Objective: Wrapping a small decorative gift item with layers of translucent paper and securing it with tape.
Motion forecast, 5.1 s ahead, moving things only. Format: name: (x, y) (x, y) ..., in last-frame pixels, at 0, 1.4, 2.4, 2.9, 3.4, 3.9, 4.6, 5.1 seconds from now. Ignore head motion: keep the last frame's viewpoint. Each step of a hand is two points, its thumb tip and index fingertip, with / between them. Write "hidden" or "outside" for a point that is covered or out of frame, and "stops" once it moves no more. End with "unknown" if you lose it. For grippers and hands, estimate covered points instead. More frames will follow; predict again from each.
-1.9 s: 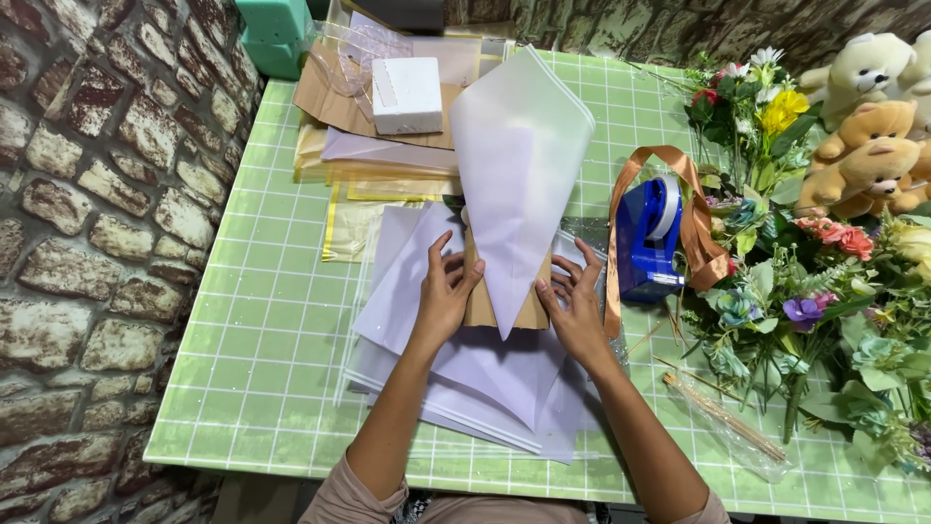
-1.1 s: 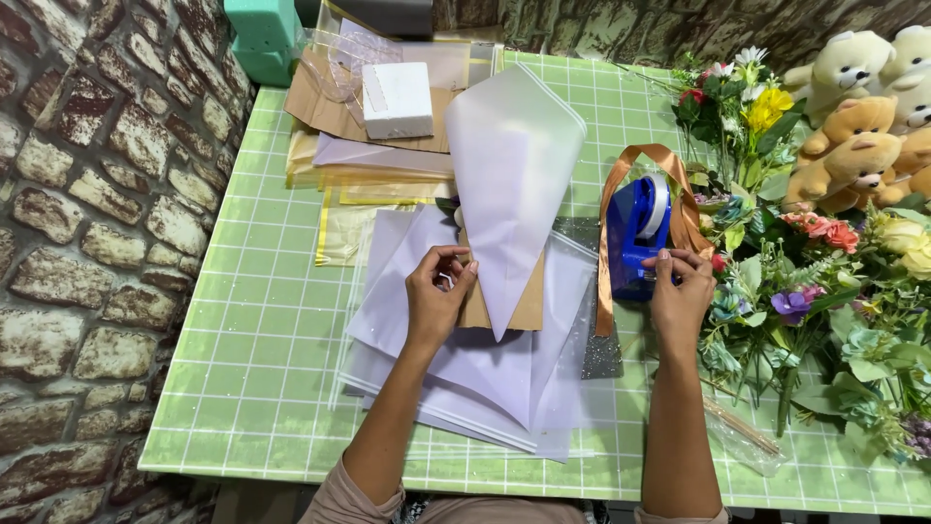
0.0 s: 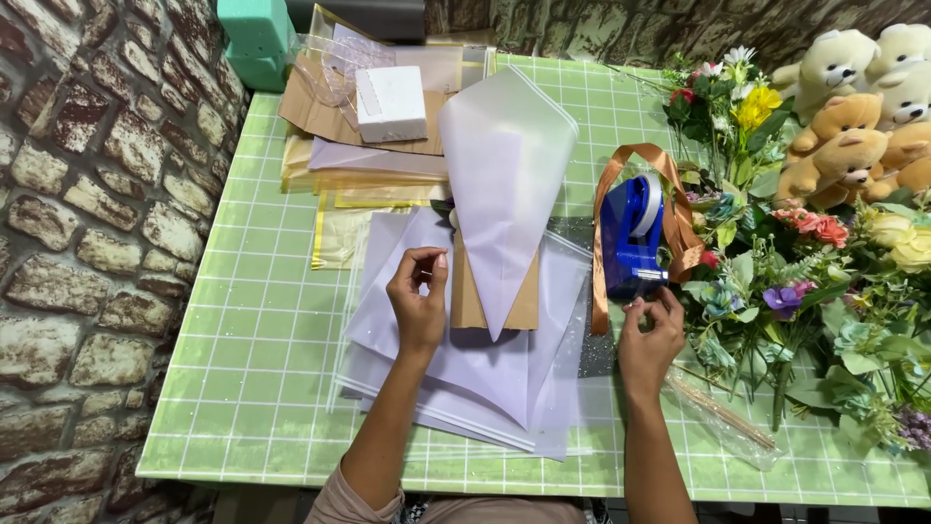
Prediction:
left hand: (441, 257)/(446, 254) (511, 303)/(507, 299) (498, 295)/(493, 295) (479, 279)/(474, 274) (478, 291)/(470, 299) (478, 293)/(472, 301) (476, 294)/(468, 302) (467, 290)/(444, 274)
right hand: (639, 301)/(630, 312) (519, 309)/(525, 317) (513, 305)/(519, 305) (512, 292)/(510, 306) (519, 301)/(524, 317) (511, 297)/(522, 314) (504, 300)/(523, 317) (520, 300)/(539, 322)

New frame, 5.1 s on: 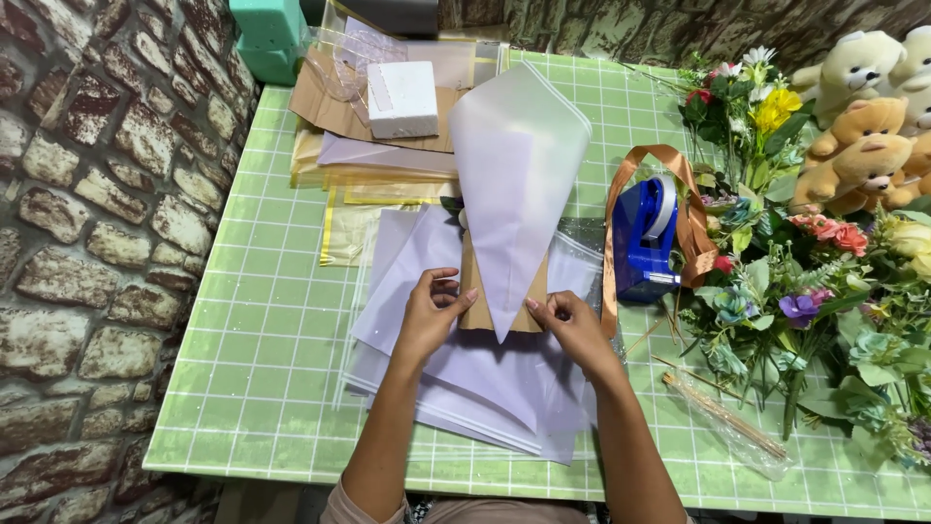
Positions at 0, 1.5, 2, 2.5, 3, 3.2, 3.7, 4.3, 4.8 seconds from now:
cardboard bouquet base with translucent lilac paper cone: (514, 201) (513, 201) (520, 199) (413, 161) (405, 176) (401, 180) (273, 193) stops
folded translucent lilac wrapping sheet: (468, 348) (468, 348) (468, 348) (468, 348) (468, 348) (468, 348) (468, 348) (468, 348) (493, 293)
left hand: (476, 291)/(453, 275) (494, 290)/(459, 251) (488, 284)/(446, 239) (396, 258)/(366, 226) (445, 271)/(391, 239) (456, 288)/(395, 238) (348, 282)/(284, 247) (424, 302)/(385, 274) (499, 321)/(489, 279)
right hand: (530, 303)/(548, 325) (549, 283)/(560, 247) (528, 295)/(555, 256) (528, 297)/(549, 259) (498, 324)/(515, 274) (491, 329)/(497, 290) (492, 328)/(497, 290) (478, 348)/(480, 315) (494, 321)/(485, 287)

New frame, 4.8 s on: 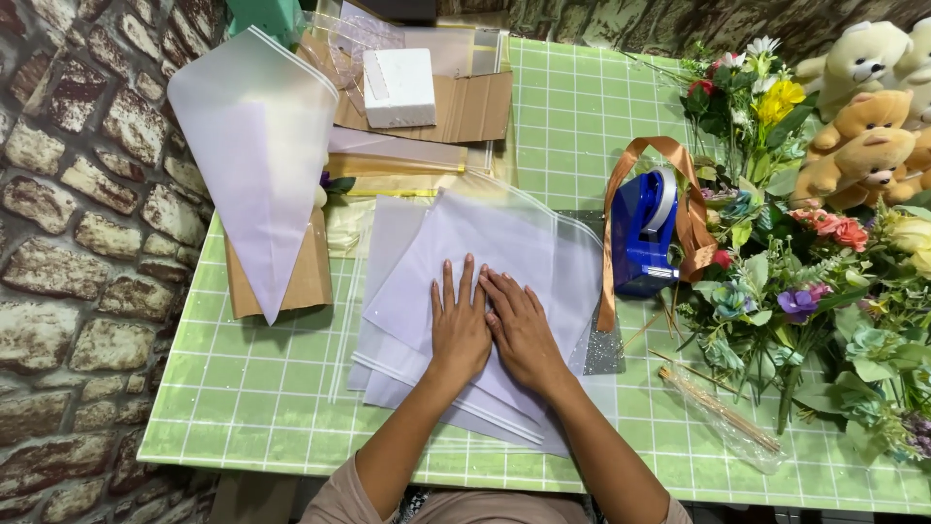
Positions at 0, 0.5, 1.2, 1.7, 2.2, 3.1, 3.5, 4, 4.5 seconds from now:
left hand: (493, 313)/(483, 270) (421, 272)/(392, 253) (461, 277)/(457, 246) (418, 278)/(394, 257) (380, 255)/(391, 259) (534, 350)/(530, 295) (442, 288)/(420, 252) (533, 350)/(533, 327) (514, 325)/(516, 315)
right hand: (487, 313)/(479, 279) (476, 347)/(454, 336) (473, 323)/(464, 294) (544, 273)/(573, 241) (552, 269)/(610, 233) (571, 273)/(562, 286) (580, 281)/(593, 264) (577, 276)/(610, 256) (541, 282)/(554, 263)

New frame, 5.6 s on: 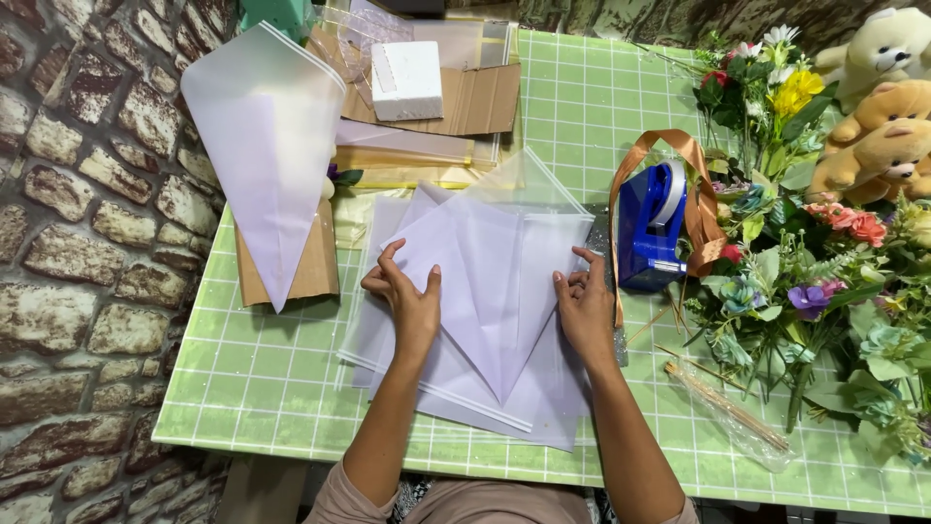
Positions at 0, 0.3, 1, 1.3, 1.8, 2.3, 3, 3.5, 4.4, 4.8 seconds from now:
left hand: (437, 270)/(403, 244) (434, 274)/(413, 239) (466, 270)/(434, 230) (489, 296)/(480, 267) (484, 302)/(483, 265) (489, 299)/(482, 260) (482, 281)/(460, 242) (489, 315)/(489, 269) (504, 367)/(495, 274) (514, 361)/(504, 280)
right hand: (563, 277)/(578, 252) (563, 277)/(578, 252) (544, 284)/(554, 255) (545, 283)/(559, 254) (492, 310)/(497, 267) (490, 310)/(500, 264) (485, 318)/(485, 276) (483, 321)/(485, 279) (480, 318)/(497, 265) (481, 319)/(502, 263)

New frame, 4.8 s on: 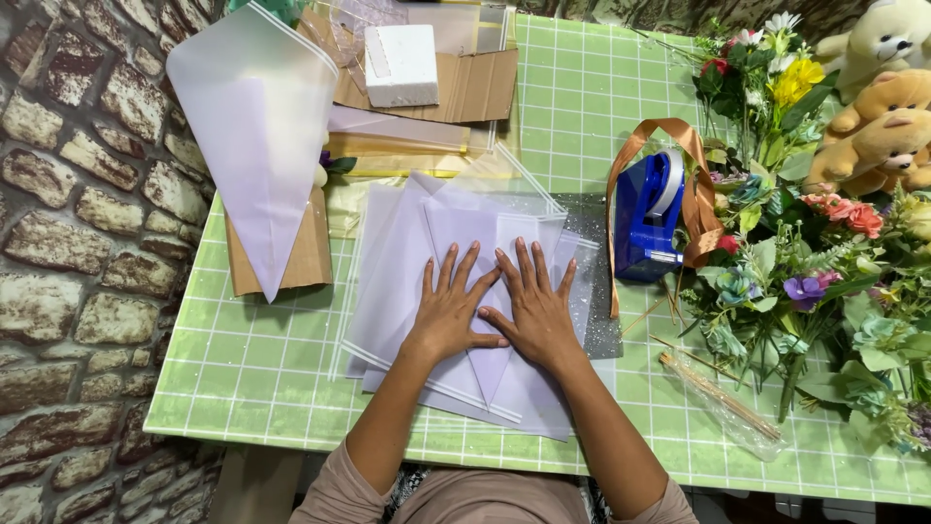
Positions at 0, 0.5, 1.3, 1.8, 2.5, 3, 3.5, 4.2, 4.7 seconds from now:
right hand: (476, 307)/(497, 251) (564, 261)/(559, 243) (670, 241)/(662, 247) (676, 263)/(668, 271) (668, 278)/(664, 283) (537, 263)/(532, 267) (510, 224)/(504, 169) (494, 227)/(489, 170) (492, 232)/(495, 171)

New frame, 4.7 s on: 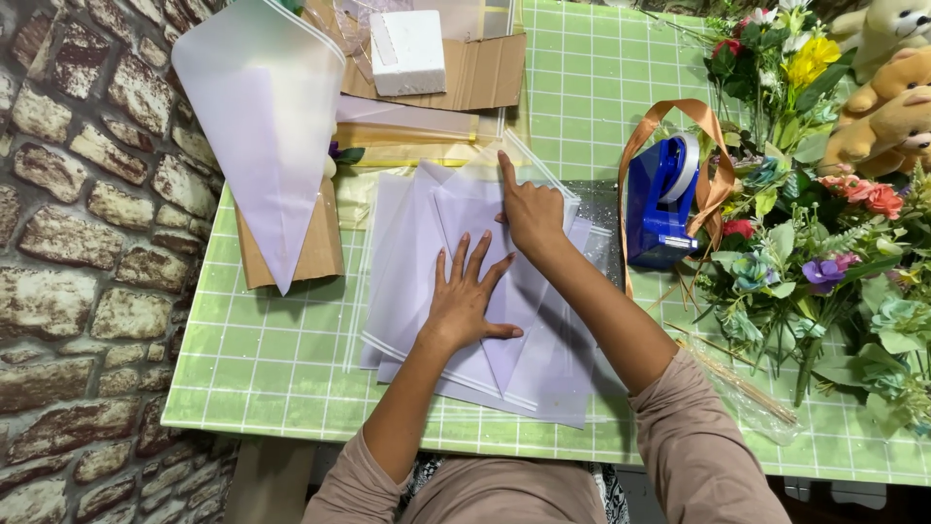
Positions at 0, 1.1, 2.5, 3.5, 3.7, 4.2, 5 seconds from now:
left hand: (523, 338)/(514, 254) (522, 322)/(519, 259) stops
right hand: (501, 220)/(504, 158) (576, 205)/(600, 168) (687, 229)/(674, 236) (699, 263)/(693, 271) (644, 244)/(638, 248) (509, 287)/(502, 282) (513, 286)/(511, 257)

